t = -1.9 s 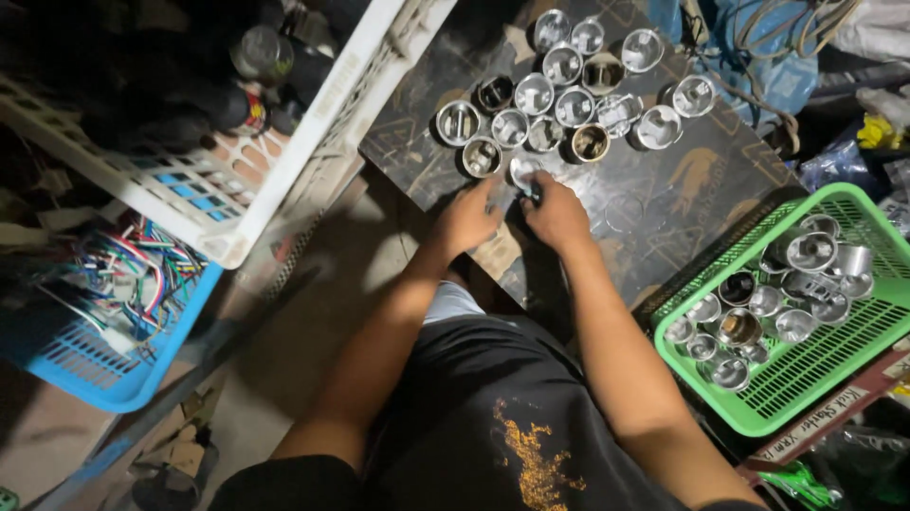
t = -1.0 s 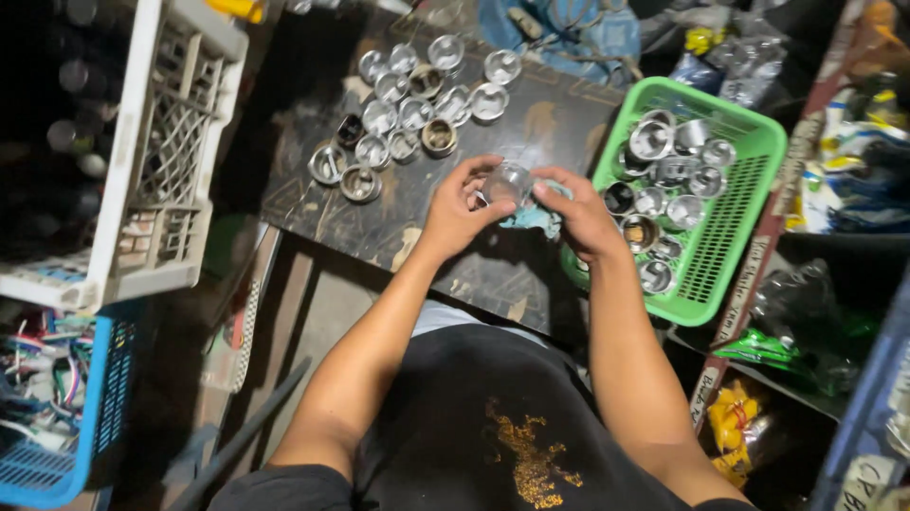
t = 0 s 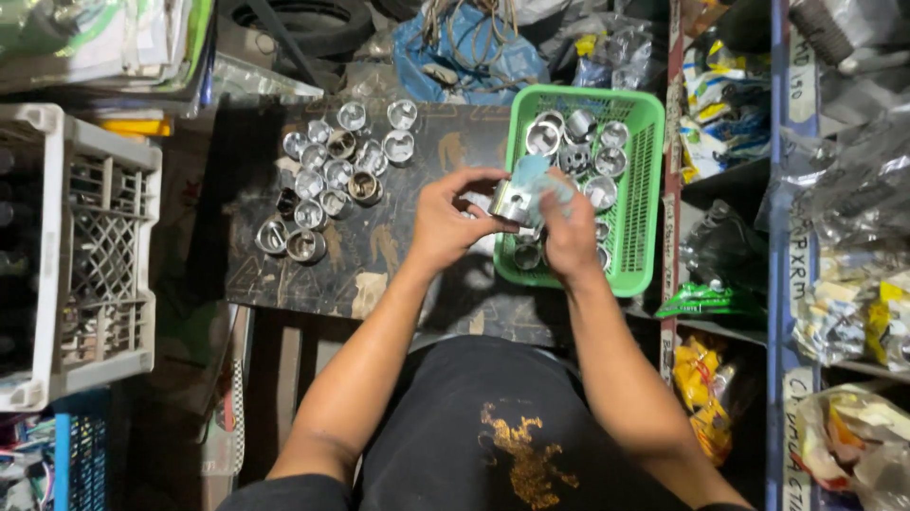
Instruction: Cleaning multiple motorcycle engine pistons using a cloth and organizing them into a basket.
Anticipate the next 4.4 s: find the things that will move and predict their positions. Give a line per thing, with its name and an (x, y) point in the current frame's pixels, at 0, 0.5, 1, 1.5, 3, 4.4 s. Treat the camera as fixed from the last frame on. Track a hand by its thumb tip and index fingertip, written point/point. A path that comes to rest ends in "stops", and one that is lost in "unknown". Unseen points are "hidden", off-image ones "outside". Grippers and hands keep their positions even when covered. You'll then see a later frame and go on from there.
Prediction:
shiny silver piston: (513, 203) (527, 200) (555, 207) (537, 216) (468, 182) (492, 207)
light blue cloth: (539, 185) (571, 190) (595, 193) (566, 196) (485, 172) (514, 191)
left hand: (517, 228)/(498, 177) (538, 223)/(533, 172) (564, 230)/(555, 181) (562, 218)/(534, 184) (442, 155)/(472, 176) (496, 163)/(498, 158)
right hand: (546, 188)/(526, 196) (568, 177)/(554, 183) (586, 197)/(579, 194) (547, 212)/(560, 211) (469, 189)/(477, 176) (497, 195)/(504, 205)

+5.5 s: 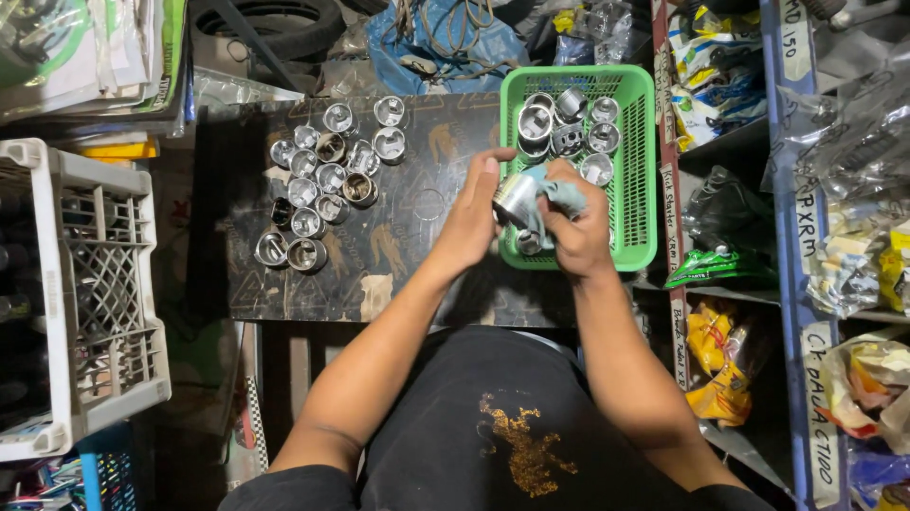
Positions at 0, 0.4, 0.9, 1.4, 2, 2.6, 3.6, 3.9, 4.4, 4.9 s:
shiny silver piston: (516, 197) (493, 207) (477, 228) (509, 178) (588, 157) (607, 132) stops
light blue cloth: (552, 194) (518, 194) (490, 214) (552, 171) (596, 186) (601, 150) (327, 243) (300, 262) (335, 242) (411, 208)
grey piston with brown stained crown: (306, 255) (306, 255) (306, 255) (306, 255) (306, 255) (306, 255) (306, 255) (314, 244) (348, 251) (401, 189)
left hand: (490, 162)/(513, 153) (468, 178)/(496, 169) (459, 205)/(476, 185) (523, 201)/(504, 143) (613, 139)/(581, 132) (620, 153)/(600, 130) (313, 258)/(294, 249) (310, 269)/(295, 255) (340, 268)/(319, 250) (409, 217)/(375, 163)
right hand: (533, 197)/(539, 207) (496, 210)/(492, 200) (462, 214)/(472, 228) (535, 230)/(536, 156) (597, 156)/(601, 144) (619, 123)/(610, 121) (332, 243)/(321, 217) (301, 270)/(283, 246) (342, 257)/(336, 254) (404, 204)/(405, 191)

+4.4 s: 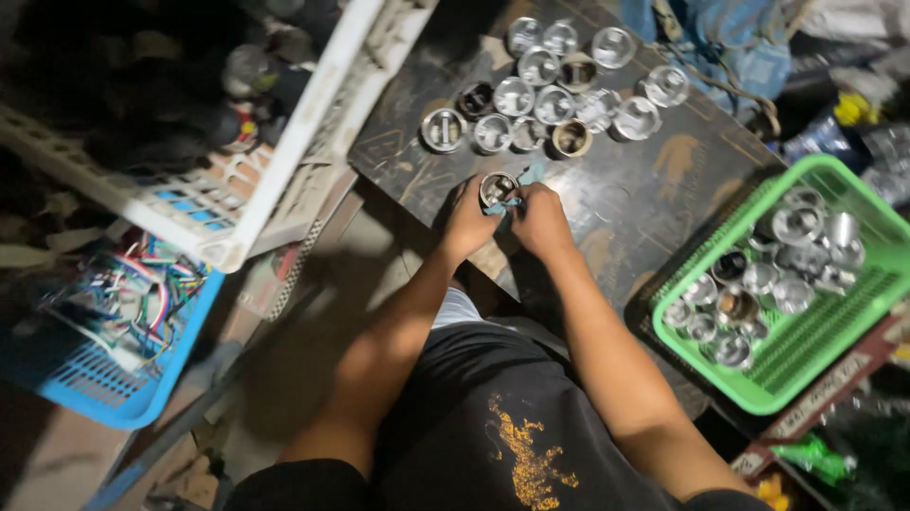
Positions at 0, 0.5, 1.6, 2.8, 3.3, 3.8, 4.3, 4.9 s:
light blue cloth: (518, 190) (677, 252) (792, 287) (840, 326) (798, 331) (782, 325) (733, 310) (798, 379)
grey piston with brown stained crown: (498, 190) (635, 197) (713, 277) (737, 281) (737, 303) (715, 296) (676, 280) (646, 264)
left hand: (498, 214)/(486, 179) (667, 259)/(676, 178) (838, 318)/(791, 292) (877, 311)/(832, 301) (874, 355)/(823, 330) (828, 342)/(783, 318) (770, 313)/(733, 291) (715, 251)/(708, 271)
right hand: (514, 209)/(510, 201) (677, 244)/(684, 230) (769, 289)/(796, 297) (806, 321)/(834, 328) (771, 323)/(785, 311) (752, 319)/(770, 306) (718, 304)/(722, 294) (796, 343)/(800, 349)

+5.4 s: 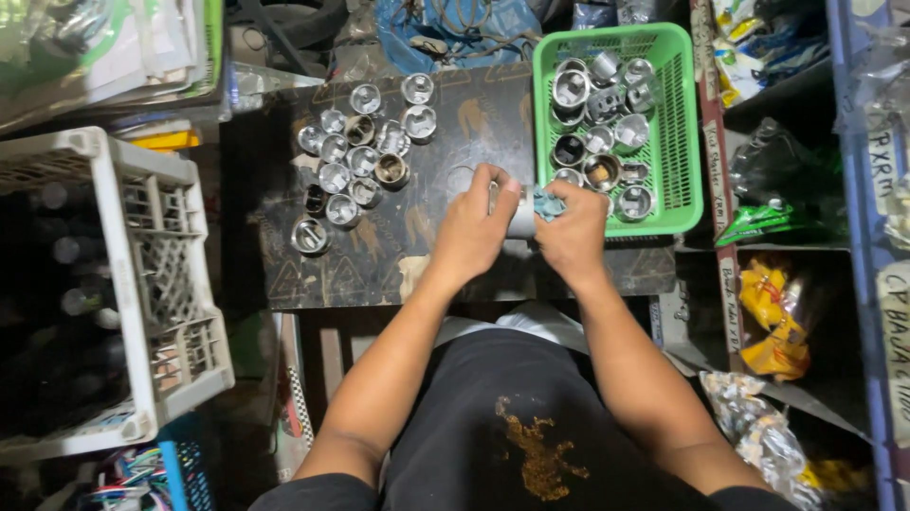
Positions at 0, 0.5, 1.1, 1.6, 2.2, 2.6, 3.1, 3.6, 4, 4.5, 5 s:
light blue cloth: (549, 206) (640, 152) (576, 168) (517, 187) (495, 198) (486, 203) (473, 199) (465, 207) (453, 202) (457, 210) (456, 223)
grey piston with brown stained crown: (518, 212) (581, 167) (565, 178) (499, 184) (451, 182) (437, 184) (419, 201) (407, 211) stops
left hand: (516, 191)/(509, 189) (586, 146)/(569, 151) (571, 173)/(560, 167) (498, 178)/(494, 166) (417, 179)/(448, 153) (415, 178)/(440, 154) (389, 191)/(435, 187) (423, 214)/(411, 176) (439, 231)/(403, 175) (440, 235)/(412, 176) (434, 238)/(401, 166)
right hand: (521, 207)/(540, 213) (618, 130)/(632, 129) (582, 148)/(560, 135) (499, 189)/(486, 166) (456, 197)/(476, 193) (446, 198)/(467, 198) (440, 191)/(438, 173) (427, 200)/(433, 189) (437, 206)/(426, 162) (439, 213)/(432, 153) (435, 207)/(432, 168)

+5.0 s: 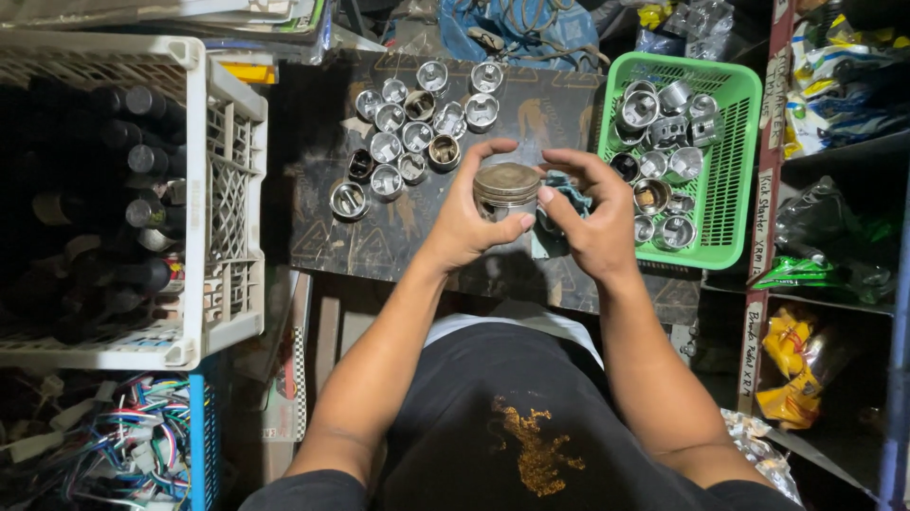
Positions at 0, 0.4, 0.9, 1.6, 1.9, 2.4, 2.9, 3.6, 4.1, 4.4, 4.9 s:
light blue cloth: (557, 213) (551, 227) (537, 242) (522, 243) (562, 197) (525, 241) (605, 231) (706, 231) (719, 235) (727, 234) (758, 204)
grey piston with brown stained crown: (508, 192) (500, 180) (508, 182) (494, 182) (477, 184) (503, 195) (594, 193) (714, 171) (728, 173) (726, 172) (731, 180)
left hand: (534, 223)/(510, 144) (535, 211)/(496, 133) (544, 213)/(496, 127) (531, 211)/(479, 130) (505, 216)/(461, 145) (513, 208)/(507, 150) (545, 216)/(613, 148) (718, 156)/(691, 132) (753, 189)/(705, 138) (729, 200)/(695, 142) (747, 197)/(722, 149)
right hand: (541, 193)/(545, 153) (540, 193)/(544, 188) (540, 190)/(536, 192) (527, 189)/(524, 191) (620, 143)/(603, 135) (533, 189)/(520, 148) (595, 212)/(589, 157) (725, 211)/(706, 133) (744, 207)/(718, 134) (742, 213)/(731, 132) (721, 223)/(735, 149)

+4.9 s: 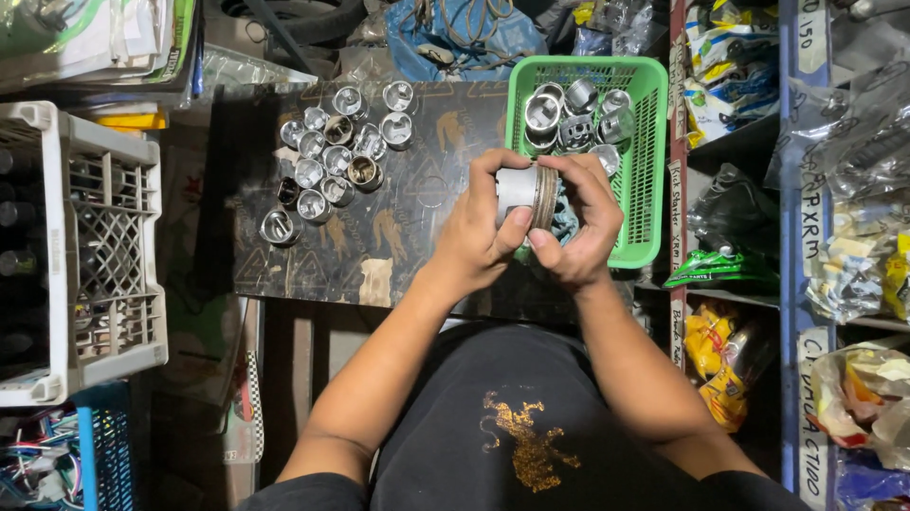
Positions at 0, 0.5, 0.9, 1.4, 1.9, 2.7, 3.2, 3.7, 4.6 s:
light blue cloth: (563, 219) (567, 219) (558, 256) (566, 254) (563, 254) (498, 228) (438, 261) (453, 258) hidden
grey piston with brown stained crown: (526, 197) (531, 198) (530, 191) (541, 193) (548, 195) (461, 187) (424, 197) (449, 197) (554, 204)
left hand: (524, 217)/(516, 167) (529, 218)/(521, 166) (527, 184)/(523, 157) (538, 179)/(535, 160) (550, 177)/(545, 158) (452, 167)/(455, 154) (425, 208)/(417, 152) (428, 202)/(423, 173) (542, 210)/(556, 156)
right hand: (522, 242)/(541, 164) (527, 239)/(547, 166) (551, 225)/(537, 155) (557, 223)/(549, 160) (550, 221)/(556, 163) (480, 205)/(486, 153) (453, 199)/(434, 156) (493, 179)/(469, 155) (611, 192)/(597, 189)

